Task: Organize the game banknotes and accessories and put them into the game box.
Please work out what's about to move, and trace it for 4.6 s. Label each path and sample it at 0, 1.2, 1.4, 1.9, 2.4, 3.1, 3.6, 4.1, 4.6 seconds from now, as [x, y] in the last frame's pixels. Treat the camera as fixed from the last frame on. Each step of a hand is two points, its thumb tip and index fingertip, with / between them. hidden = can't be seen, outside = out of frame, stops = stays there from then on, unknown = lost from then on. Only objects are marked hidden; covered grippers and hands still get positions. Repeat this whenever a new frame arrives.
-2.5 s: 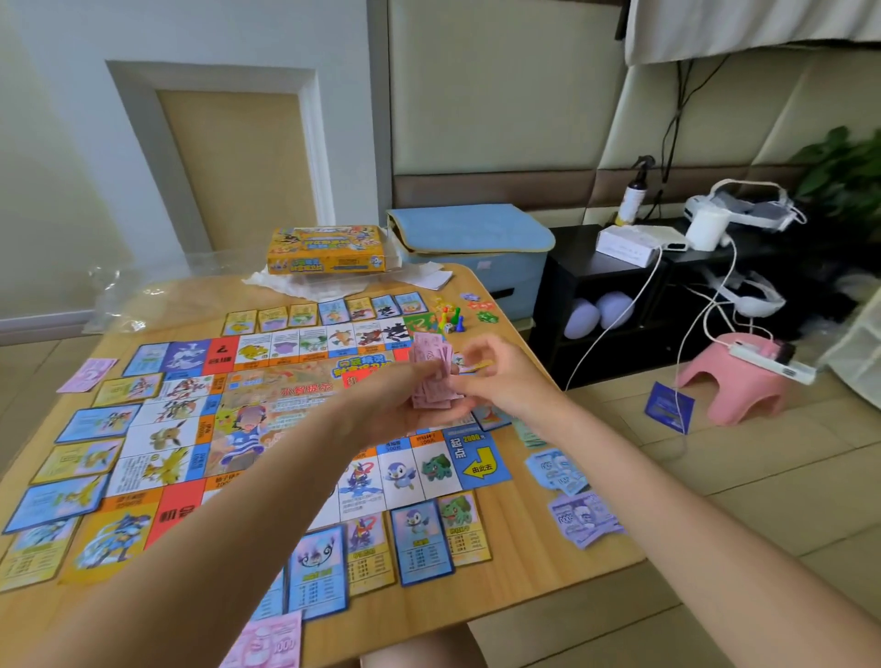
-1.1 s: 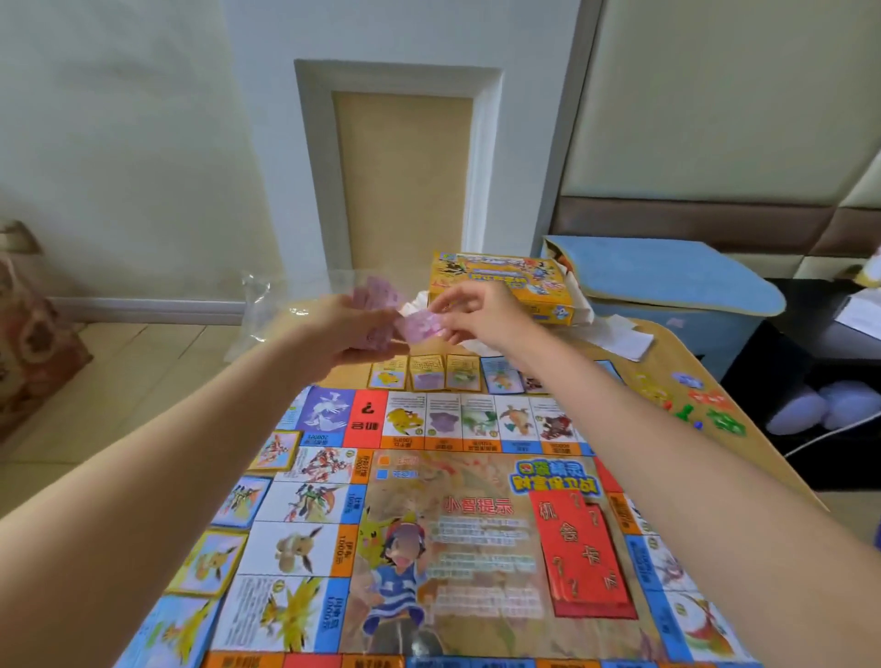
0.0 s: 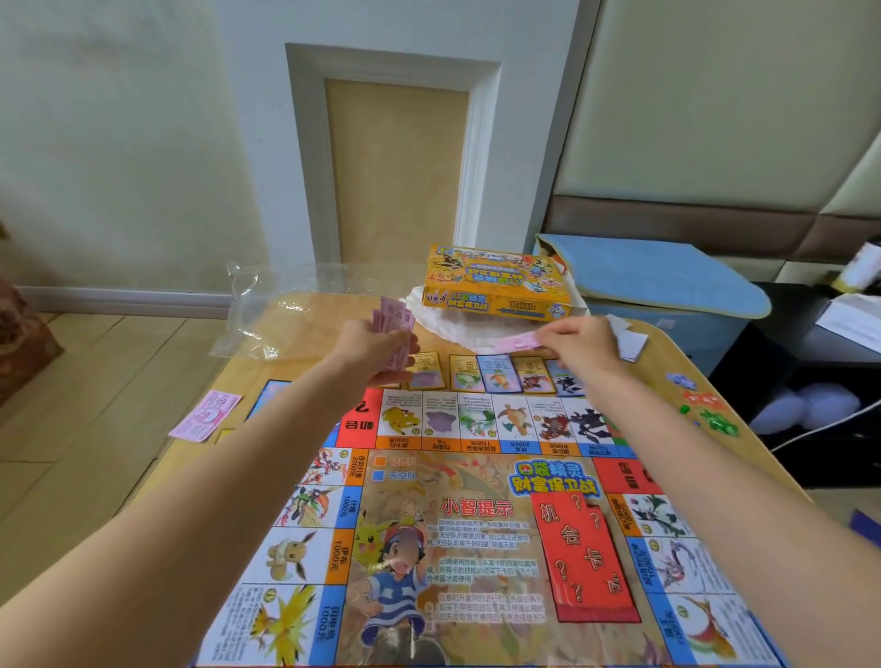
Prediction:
stack of pink banknotes: [394, 328] [480, 352] [481, 351] [499, 344] [617, 399] [852, 475] [773, 453] [757, 407] [770, 452]
pink banknote: [518, 342] [557, 367] [555, 370] [559, 367] [564, 368] [573, 370] stops
left hand: [411, 331]/[414, 336] [495, 357]/[490, 358] [496, 357]/[486, 358] [514, 353]/[511, 359] [649, 413]/[659, 420] [874, 517]/[870, 530] [791, 481]/[773, 485] [773, 438]/[753, 443] [692, 415]/[686, 426]
right hand: [543, 336]/[539, 335] [572, 366]/[557, 358] [572, 370]/[554, 365] [584, 359]/[566, 360] [623, 380]/[592, 354] [805, 446]/[735, 424] [740, 430]/[712, 423] [741, 396]/[711, 379] [783, 451]/[778, 445]

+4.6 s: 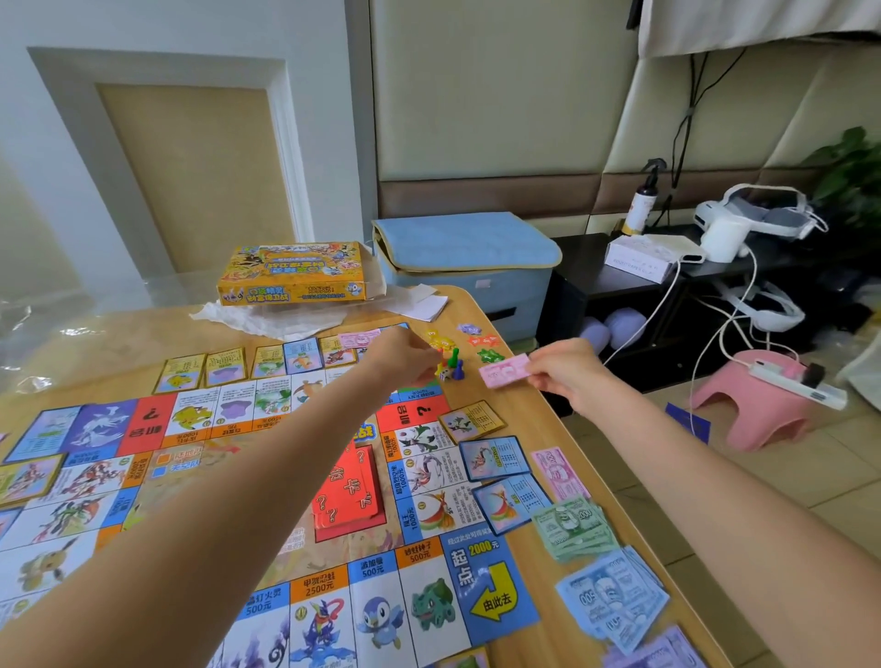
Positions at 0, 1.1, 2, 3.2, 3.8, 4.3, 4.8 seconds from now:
stack of green banknotes: [574, 528] [574, 528] [574, 523] [560, 409] [509, 456] [494, 445] [466, 429]
green banknote: hidden hidden hidden [588, 549] [581, 550] [615, 454] [577, 376]
left hand: [441, 355]/[441, 365] [475, 384]/[504, 377] [568, 532]/[553, 496] [532, 444]/[557, 414] [513, 449]/[538, 458] [493, 437]/[511, 438] [468, 418]/[480, 411]
right hand: [526, 368]/[526, 364] [511, 376]/[516, 372] [571, 527]/[554, 496] [565, 417]/[565, 404] [582, 531]/[614, 497] [619, 439]/[615, 433] [588, 388]/[591, 370]

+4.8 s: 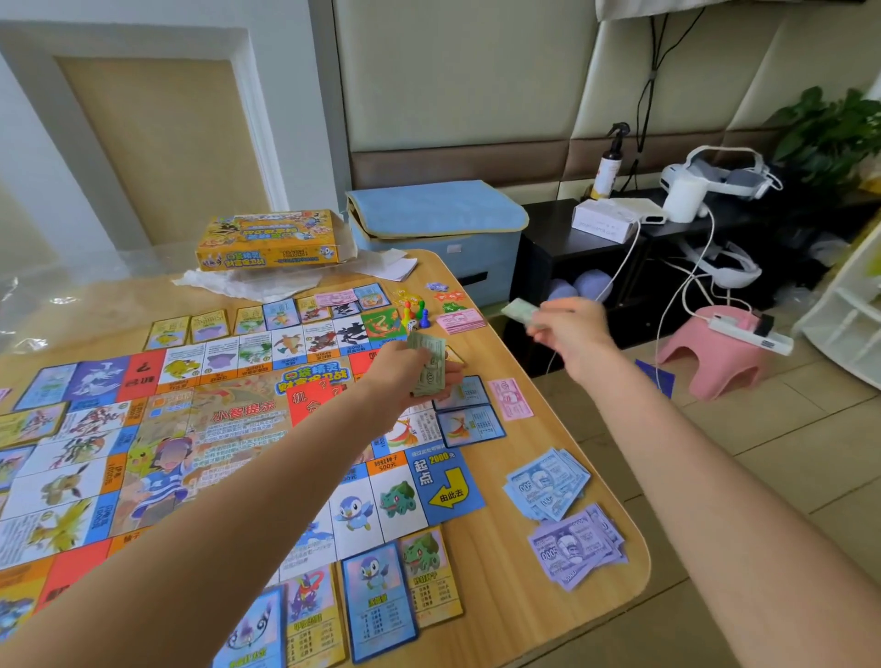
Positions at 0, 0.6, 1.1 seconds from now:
stack of green banknotes: [427, 364] [460, 355] [532, 358]
green banknote: [520, 311] [500, 336] [578, 368]
left hand: [428, 353]/[439, 348] [465, 343]/[478, 346] [546, 349]/[566, 360]
right hand: [536, 326]/[539, 311] [503, 340]/[508, 328] [559, 354]/[558, 355]

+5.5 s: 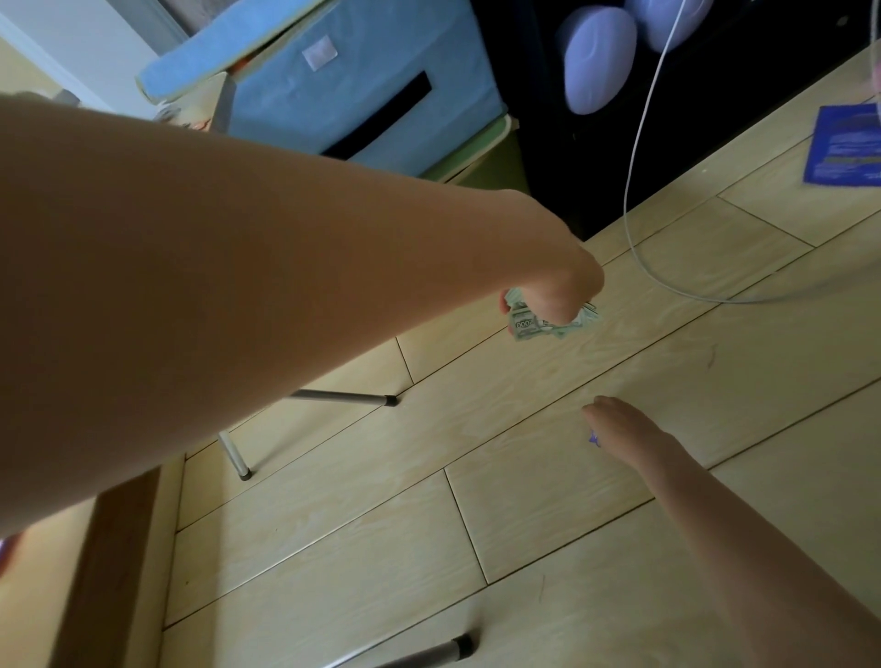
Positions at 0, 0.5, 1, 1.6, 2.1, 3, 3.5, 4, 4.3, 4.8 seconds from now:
green banknote: hidden hidden hidden outside [155, 51] outside outside [141, 282] stops
small purple game piece: [593, 438] [549, 357] [411, 277] [84, 89] [127, 116] hidden hidden hidden hidden hidden
right hand: [604, 426]/[598, 432] [548, 353]/[558, 351] unknown

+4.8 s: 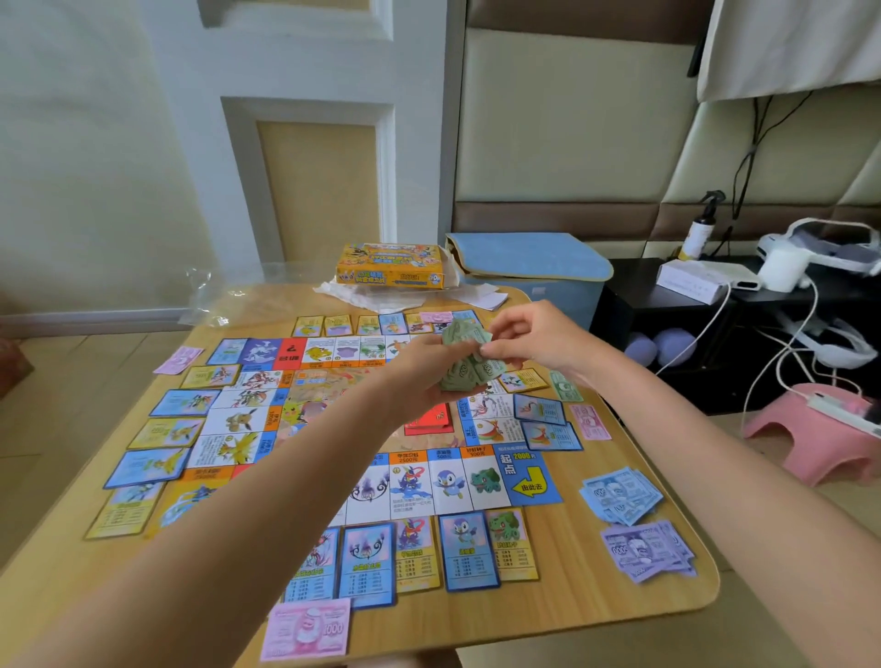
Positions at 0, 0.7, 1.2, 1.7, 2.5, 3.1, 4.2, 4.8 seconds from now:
stack of green banknotes: [468, 357] [348, 308] [342, 308] [298, 319] [38, 384] [127, 391] [340, 492] [478, 429]
green banknote: hidden [436, 291] [397, 317] stops
left hand: [477, 344]/[483, 348] [355, 301]/[367, 304] [350, 305]/[358, 307] [306, 315]/[314, 319] [77, 361]/[82, 373] [162, 377]/[179, 384] [389, 484]/[381, 503] [504, 382]/[512, 425]
right hand: [478, 351]/[482, 337] [441, 288]/[452, 276] [413, 313]/[419, 308] [311, 298]/[317, 301] [149, 381]/[175, 372] [164, 344]/[181, 353] [408, 590]/[411, 570] [499, 400]/[480, 388]

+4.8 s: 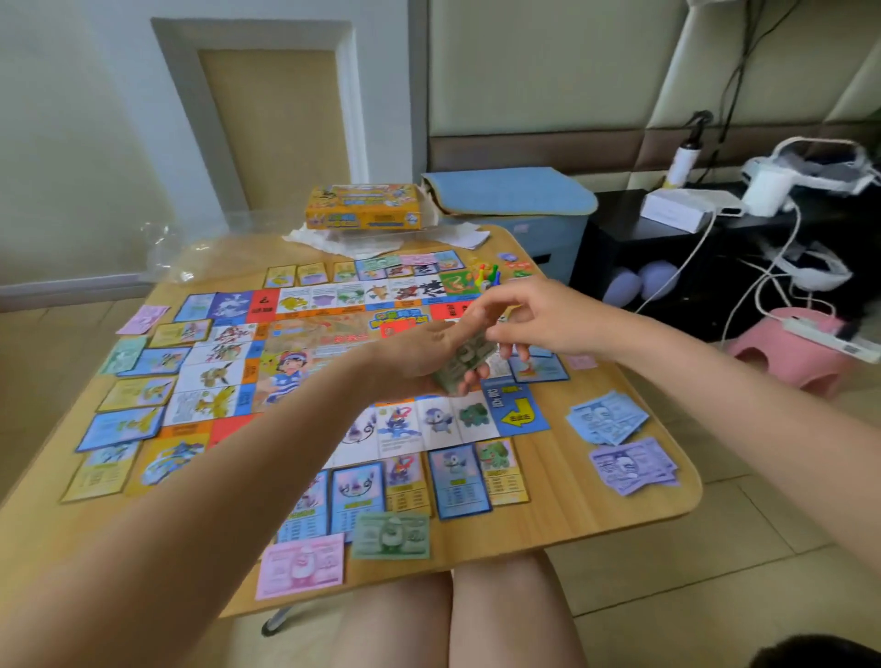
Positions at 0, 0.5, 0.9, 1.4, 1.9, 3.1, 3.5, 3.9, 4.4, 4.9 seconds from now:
stack of green banknotes: [464, 361] [559, 331] [537, 302] [541, 292] [542, 297] [555, 296] stops
stack of blue banknotes: [607, 417] [607, 417] [607, 417] [607, 417] [607, 417] [612, 412] [601, 378] [587, 325] [534, 332] [534, 353]
blue banknote: hidden hidden hidden hidden hidden hidden hidden hidden [601, 377] [614, 398]
left hand: [489, 313]/[499, 356] [595, 313]/[576, 340] [532, 299]/[525, 294] [505, 290]/[524, 289] [512, 298]/[525, 293] [604, 430]/[581, 393] [582, 389]/[572, 387] [575, 331]/[577, 338] [519, 325]/[515, 327] [517, 356]/[519, 355]
right hand: [484, 333]/[465, 321] [573, 336]/[561, 334] [554, 296]/[544, 287] [553, 290]/[554, 288] [546, 294]/[567, 296] [624, 436]/[601, 402] [590, 371]/[592, 378] [570, 318]/[581, 312] [588, 390]/[592, 378] [541, 343]/[552, 349]

